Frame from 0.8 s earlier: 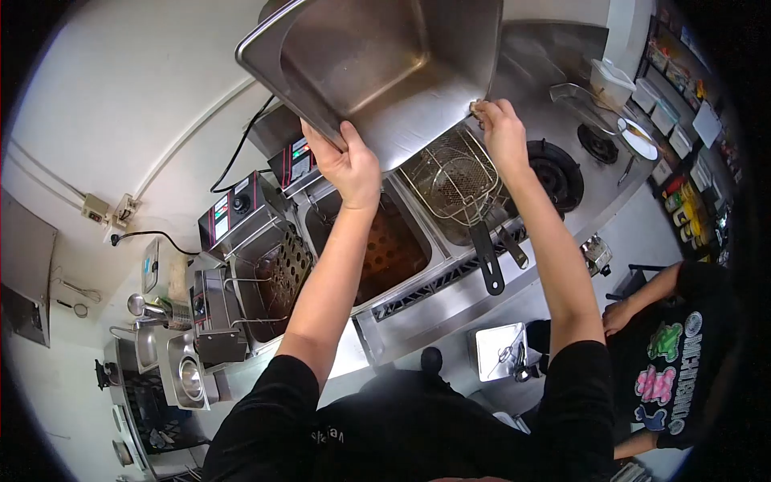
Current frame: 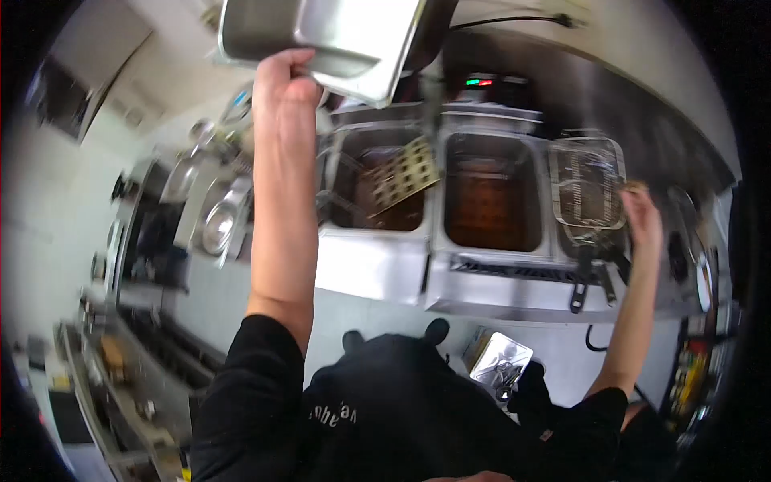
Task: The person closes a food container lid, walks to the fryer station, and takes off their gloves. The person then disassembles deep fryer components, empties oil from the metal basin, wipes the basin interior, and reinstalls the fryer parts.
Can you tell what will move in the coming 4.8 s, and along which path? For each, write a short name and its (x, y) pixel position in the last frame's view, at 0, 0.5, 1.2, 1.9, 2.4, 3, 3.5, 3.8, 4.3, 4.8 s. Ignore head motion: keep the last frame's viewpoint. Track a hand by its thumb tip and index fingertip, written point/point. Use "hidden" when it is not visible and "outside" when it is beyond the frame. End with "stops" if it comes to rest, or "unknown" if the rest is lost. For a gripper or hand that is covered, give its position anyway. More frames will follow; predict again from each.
large stainless steel fryer basin: (331, 34) (98, 243) (108, 304) (122, 290) (117, 236) (146, 242) (244, 410) (305, 412) (349, 358) (313, 290)
crumpled greasy paper towel: (634, 188) (367, 132) (153, 250) (132, 231) hidden hidden hidden hidden hidden hidden
fryer control head with heating element: (343, 187) (343, 187) (343, 187) (343, 187) (343, 187) (343, 187) (343, 187) (320, 179) (276, 157) (129, 181)
left hand: (304, 48)/(300, 43) (106, 284)/(105, 276) (122, 324)/(122, 331) (125, 304)/(124, 311) (121, 257)/(118, 253) (139, 261)/(140, 239) (187, 208)/(215, 190) (313, 142)/(323, 148) (288, 112)/(281, 111) (136, 111)/(128, 110)
right hand: (639, 190)/(632, 186) (376, 146)/(370, 125) (154, 247)/(153, 247) (133, 226)/(133, 226) (109, 234)/(109, 229) (144, 295)/(157, 295) (238, 448)/(248, 451) (281, 453)/(282, 453) (340, 432)/(340, 432) (335, 376)/(340, 378)

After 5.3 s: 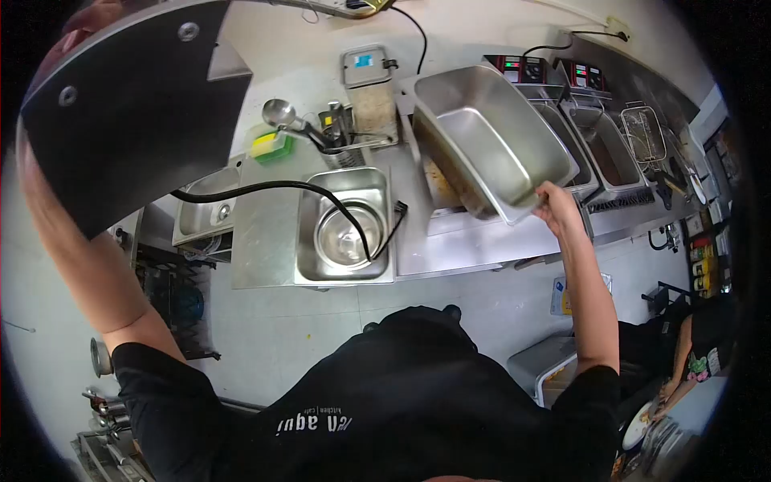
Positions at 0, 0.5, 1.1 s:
large stainless steel fryer basin: (489, 142) (463, 143) (456, 155)
fryer control head with heating element: (145, 102) (66, 249) (89, 283)
right hand: (540, 186)/(536, 188) (490, 176)/(488, 178) (493, 214)/(489, 216)

